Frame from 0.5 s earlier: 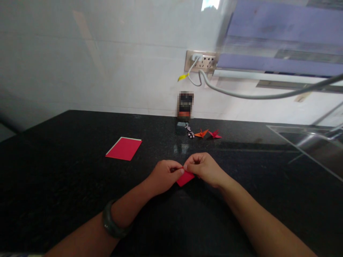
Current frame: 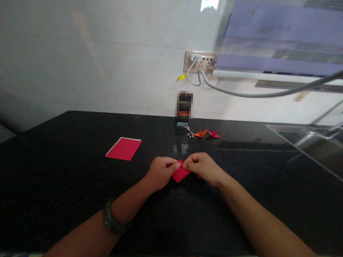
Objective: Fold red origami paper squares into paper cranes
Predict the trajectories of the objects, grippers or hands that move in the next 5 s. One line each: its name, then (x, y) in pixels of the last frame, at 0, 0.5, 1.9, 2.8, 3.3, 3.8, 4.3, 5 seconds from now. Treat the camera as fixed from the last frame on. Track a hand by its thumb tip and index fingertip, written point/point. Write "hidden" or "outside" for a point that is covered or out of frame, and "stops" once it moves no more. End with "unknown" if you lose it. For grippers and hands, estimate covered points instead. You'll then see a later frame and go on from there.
folded red origami paper: (181, 172) (179, 168) (180, 165) (183, 174) (180, 173) (181, 172) (175, 163) (176, 164)
left hand: (180, 165)/(182, 168) (177, 160)/(180, 163) (177, 159)/(178, 164) (181, 166)/(182, 171) (178, 162)/(180, 167) (179, 162)/(180, 166) (173, 156)/(174, 159) (175, 157)/(175, 160)
right hand: (183, 166)/(185, 169) (187, 166)/(188, 169) (184, 159)/(185, 162) (183, 162)/(184, 168) (182, 160)/(183, 167) (183, 161)/(184, 166) (185, 164)/(187, 167) (184, 161)/(184, 165)

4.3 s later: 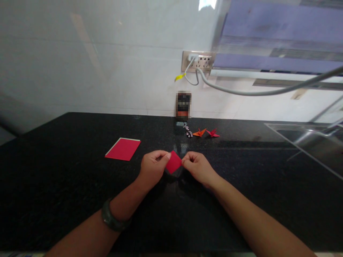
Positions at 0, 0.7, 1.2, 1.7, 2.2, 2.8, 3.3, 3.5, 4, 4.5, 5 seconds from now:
folded red origami paper: (174, 163) (174, 163) (179, 161) (182, 163) (183, 162) (175, 167) (177, 168) (177, 168) (176, 171) (172, 169) (172, 169)
left hand: (171, 155)/(173, 159) (173, 156)/(174, 159) (172, 151)/(176, 157) (176, 155)/(180, 159) (177, 158)/(180, 152) (176, 160)/(179, 159) (178, 165)/(178, 167) (178, 163)/(179, 165) (178, 165)/(180, 169) (173, 160)/(176, 161) (172, 160)/(176, 161)
right hand: (183, 163)/(186, 166) (183, 160)/(183, 164) (182, 154)/(184, 163) (184, 153)/(186, 163) (184, 153)/(185, 161) (178, 159)/(183, 172) (183, 157)/(181, 161) (183, 157)/(183, 161) (183, 159)/(180, 160) (184, 165)/(174, 162) (187, 166)/(173, 164)

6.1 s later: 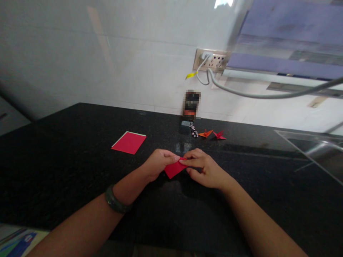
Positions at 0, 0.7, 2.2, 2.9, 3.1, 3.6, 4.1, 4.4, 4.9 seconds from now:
folded red origami paper: (174, 168) (179, 167) (179, 151) (183, 162) (181, 162) (177, 163) (175, 163) stops
left hand: (181, 158)/(181, 161) (183, 160)/(183, 162) (178, 150)/(180, 153) (183, 158)/(185, 161) (182, 156)/(185, 160) (180, 156)/(182, 159) stops
right hand: (189, 169)/(179, 167) (186, 160)/(186, 164) (186, 164)/(178, 160) (188, 154)/(188, 154) (189, 157)/(185, 154) (190, 163)/(180, 161) (188, 164)/(179, 162) (187, 165)/(178, 163) (186, 167)/(178, 165)

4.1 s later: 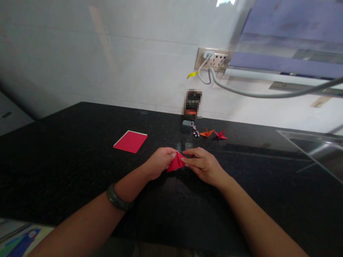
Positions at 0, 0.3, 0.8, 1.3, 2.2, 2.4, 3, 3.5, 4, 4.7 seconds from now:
folded red origami paper: (176, 162) (176, 163) (174, 164) (175, 163) (175, 163) (180, 161) (182, 168) (183, 168) (180, 161) (180, 160)
right hand: (189, 163)/(180, 161) (188, 164)/(179, 162) (187, 166)/(179, 164) (186, 166)/(179, 164) (186, 167)/(178, 165) (188, 156)/(186, 155) (185, 162)/(185, 167) (185, 164)/(186, 169) (192, 154)/(189, 155) (184, 160)/(186, 167)

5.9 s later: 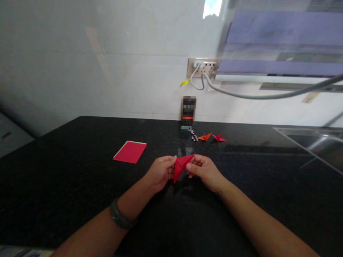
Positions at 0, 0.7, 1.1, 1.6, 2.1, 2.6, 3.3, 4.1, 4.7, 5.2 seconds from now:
folded red origami paper: (181, 165) (181, 164) (181, 164) (190, 164) (189, 168) (188, 174) (190, 170) (187, 161) (189, 161) (190, 169)
left hand: (178, 158)/(178, 162) (178, 159)/(179, 161) (177, 159)/(177, 161) (182, 161)/(183, 164) (185, 161)/(188, 174) (186, 164)/(187, 176) (187, 166)/(185, 174) (186, 164)/(186, 173) (185, 166)/(187, 171) (182, 172)/(183, 177)
right hand: (185, 165)/(185, 165) (181, 170)/(180, 167) (181, 171)/(181, 169) (186, 166)/(187, 164) (192, 168)/(187, 170) (193, 171)/(186, 170) (187, 165)/(187, 151) (185, 163)/(189, 165) (187, 160)/(190, 163) (183, 173)/(186, 172)

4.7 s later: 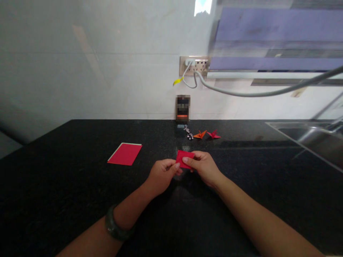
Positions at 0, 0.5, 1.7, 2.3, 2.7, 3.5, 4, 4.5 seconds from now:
folded red origami paper: (184, 159) (186, 167) (180, 156) (181, 156) (187, 161) (178, 164) (177, 161) (176, 161)
left hand: (180, 165)/(183, 170) (178, 171)/(179, 176) (182, 167)/(182, 171) (183, 168)/(183, 174) (186, 173)/(186, 180) (177, 159)/(177, 160) (175, 157)/(172, 157) (176, 157)/(175, 155)
right hand: (182, 159)/(185, 162) (179, 172)/(182, 171) (180, 162)/(183, 161) (189, 151)/(187, 151) (186, 154)/(188, 156) (180, 162)/(182, 162) (182, 161)/(185, 160) (182, 160)/(185, 160)

